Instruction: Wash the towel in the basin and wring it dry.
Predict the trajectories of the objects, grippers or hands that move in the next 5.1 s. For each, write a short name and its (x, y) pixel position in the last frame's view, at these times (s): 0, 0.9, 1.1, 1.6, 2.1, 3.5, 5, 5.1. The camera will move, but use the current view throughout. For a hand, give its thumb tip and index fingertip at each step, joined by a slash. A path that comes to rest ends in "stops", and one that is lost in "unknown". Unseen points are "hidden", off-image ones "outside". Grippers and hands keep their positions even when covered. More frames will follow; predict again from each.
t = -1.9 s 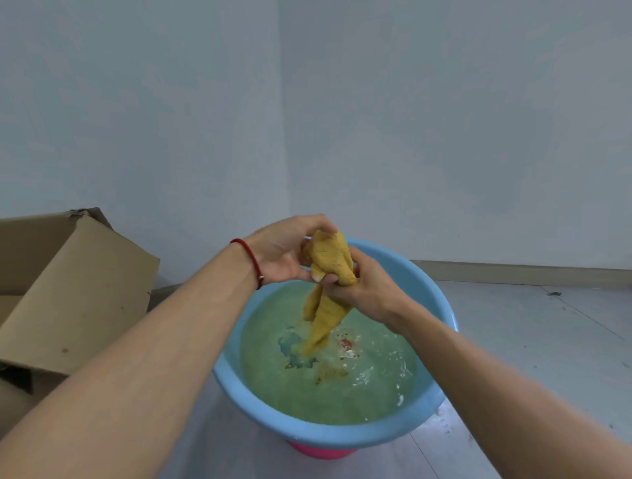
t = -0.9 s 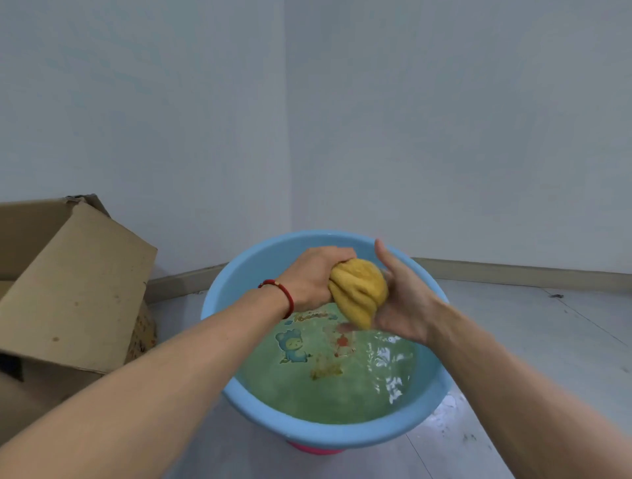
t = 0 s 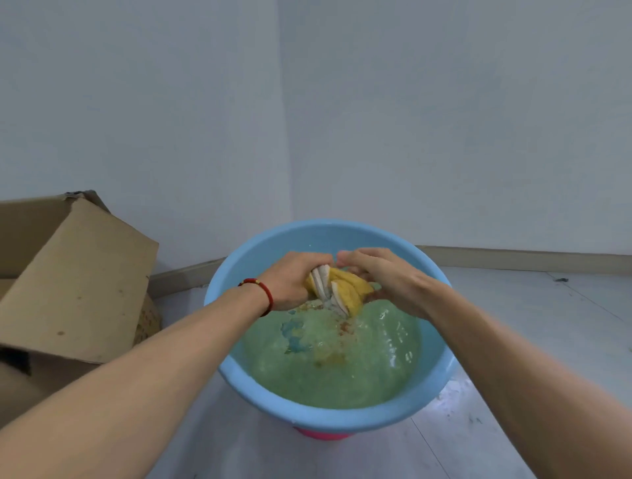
yellow towel with white trim: (339, 288) (341, 294) (351, 295) (328, 297) (343, 300) (334, 293) (333, 291) (336, 287)
left hand: (318, 290)/(334, 277) (328, 291)/(327, 293) (346, 277)/(351, 269) (313, 297)/(315, 299) (313, 291)/(315, 294) (317, 316)/(323, 311) (314, 299)/(317, 305) (319, 298)/(321, 303)
right hand: (333, 259)/(330, 274) (337, 258)/(335, 276) (344, 253)/(305, 295) (331, 314)/(335, 307) (333, 311)/(341, 311) (343, 288)/(329, 265) (350, 287)/(342, 272) (353, 287)/(346, 273)

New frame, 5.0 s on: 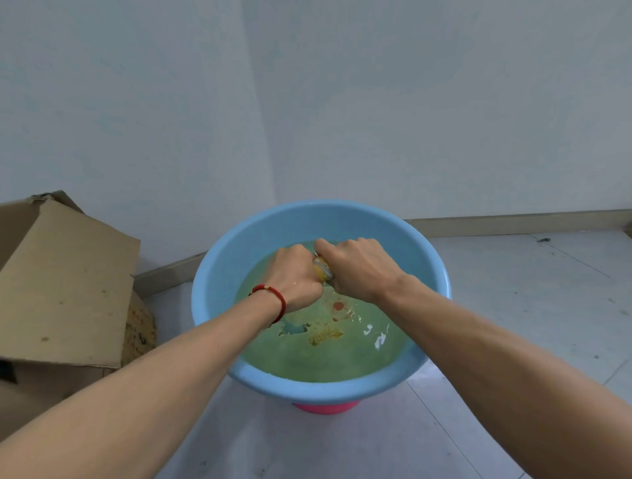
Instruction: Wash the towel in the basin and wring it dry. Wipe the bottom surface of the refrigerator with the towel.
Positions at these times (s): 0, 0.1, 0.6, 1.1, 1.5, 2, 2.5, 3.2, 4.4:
yellow towel with white trim: (322, 270) (324, 266) (429, 234) outside outside hidden hidden hidden hidden
left hand: (303, 280)/(307, 285) (309, 278)/(310, 282) (428, 244)/(424, 237) outside outside unknown
right hand: (338, 264)/(329, 250) (341, 264)/(333, 251) (431, 255)/(440, 247) outside outside unknown

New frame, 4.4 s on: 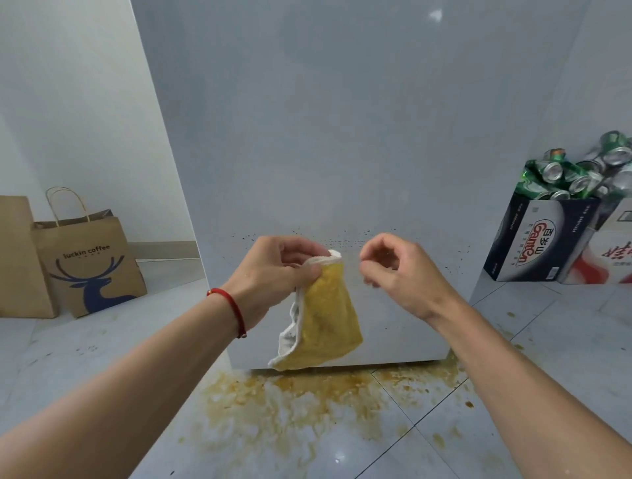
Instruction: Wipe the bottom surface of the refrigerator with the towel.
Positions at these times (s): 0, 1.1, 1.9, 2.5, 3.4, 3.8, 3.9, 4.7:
yellow towel with white trim: (321, 316) (340, 383) (330, 330) (317, 286) (325, 123) (255, 124) (328, 101) (477, 103)
left hand: (321, 269)/(327, 259) (315, 327)/(317, 336) (312, 292)/(316, 301) (241, 240)/(225, 223) (170, 180)/(156, 154) (195, 174)/(182, 147) (211, 175)/(192, 134) (238, 170)/(238, 140)
right hand: (355, 267)/(354, 258) (361, 349)/(358, 355) (359, 296)/(357, 306) (327, 271)/(312, 268) (326, 130)/(335, 99) (235, 165)/(214, 107) (301, 142)/(297, 83) (444, 101)/(493, 58)

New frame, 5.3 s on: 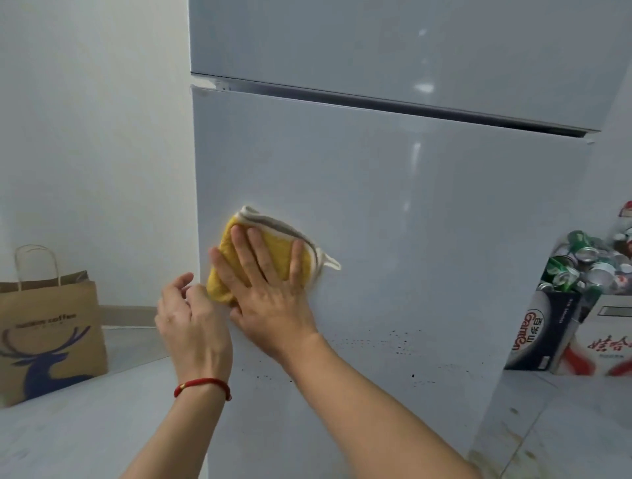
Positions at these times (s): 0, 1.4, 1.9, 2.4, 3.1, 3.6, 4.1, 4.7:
yellow towel with white trim: (265, 257) (342, 338) (354, 350) (284, 348) (480, 343) (421, 369) (405, 369) (304, 388)
left hand: (189, 290)/(193, 272) (169, 344)/(164, 342) (225, 341)/(228, 337) (160, 355)/(154, 341) (324, 377)/(332, 356) (344, 382)/(355, 359) (226, 358)/(227, 346) (181, 389)/(173, 372)
right hand: (236, 298)/(222, 248) (305, 331)/(340, 302) (329, 374)/(327, 335) (250, 355)/(276, 321) (444, 347)/(473, 316) (385, 357)/(439, 338) (394, 344)/(434, 360) (304, 408)/(280, 378)

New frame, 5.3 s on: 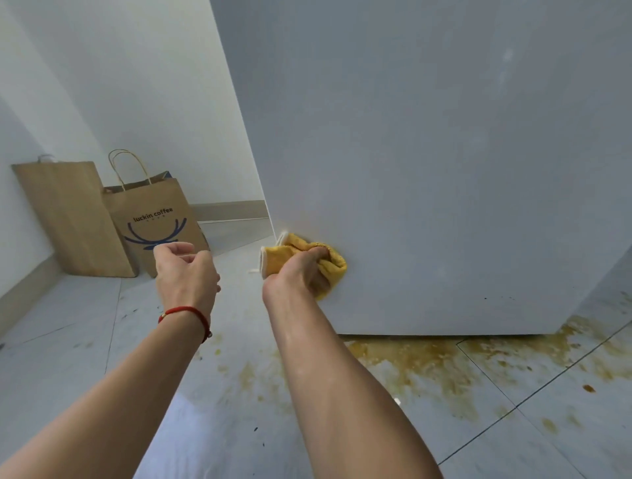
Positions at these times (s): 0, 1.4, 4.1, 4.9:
yellow towel with white trim: (306, 263) (316, 289) (386, 315) (316, 307)
left hand: (202, 258)/(194, 247) (246, 288)/(238, 268) (293, 317)/(296, 308) (229, 325)/(224, 312)
right hand: (321, 251)/(309, 256) (321, 315)/(297, 308) (415, 303)/(417, 307) (345, 297)/(324, 296)

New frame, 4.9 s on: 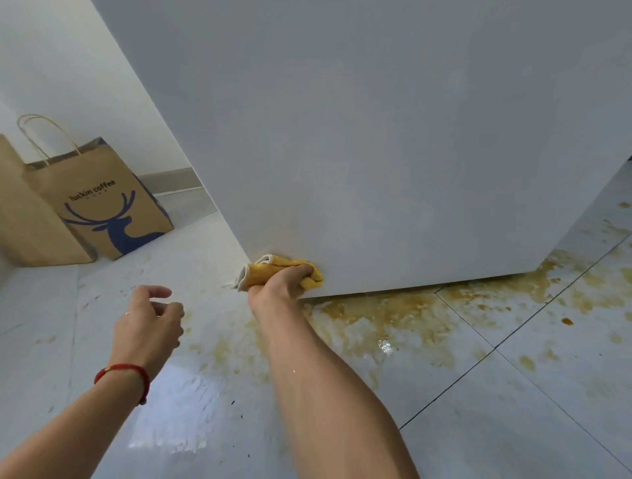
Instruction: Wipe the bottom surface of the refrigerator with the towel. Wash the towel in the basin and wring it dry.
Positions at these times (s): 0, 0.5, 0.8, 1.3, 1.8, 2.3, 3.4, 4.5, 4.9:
yellow towel with white trim: (279, 274) (363, 277) (269, 283) (364, 279) (283, 351) (177, 362) hidden hidden hidden
left hand: (174, 306)/(168, 293) (160, 326)/(153, 308) (146, 333)/(137, 314) (205, 313)/(206, 298) (266, 316)/(270, 342) (160, 329)/(159, 331) unknown
right hand: (311, 259)/(288, 260) (374, 268)/(359, 274) (293, 280)/(284, 275) (398, 261)/(377, 257) (335, 307)/(283, 322) (231, 320)/(191, 332) unknown

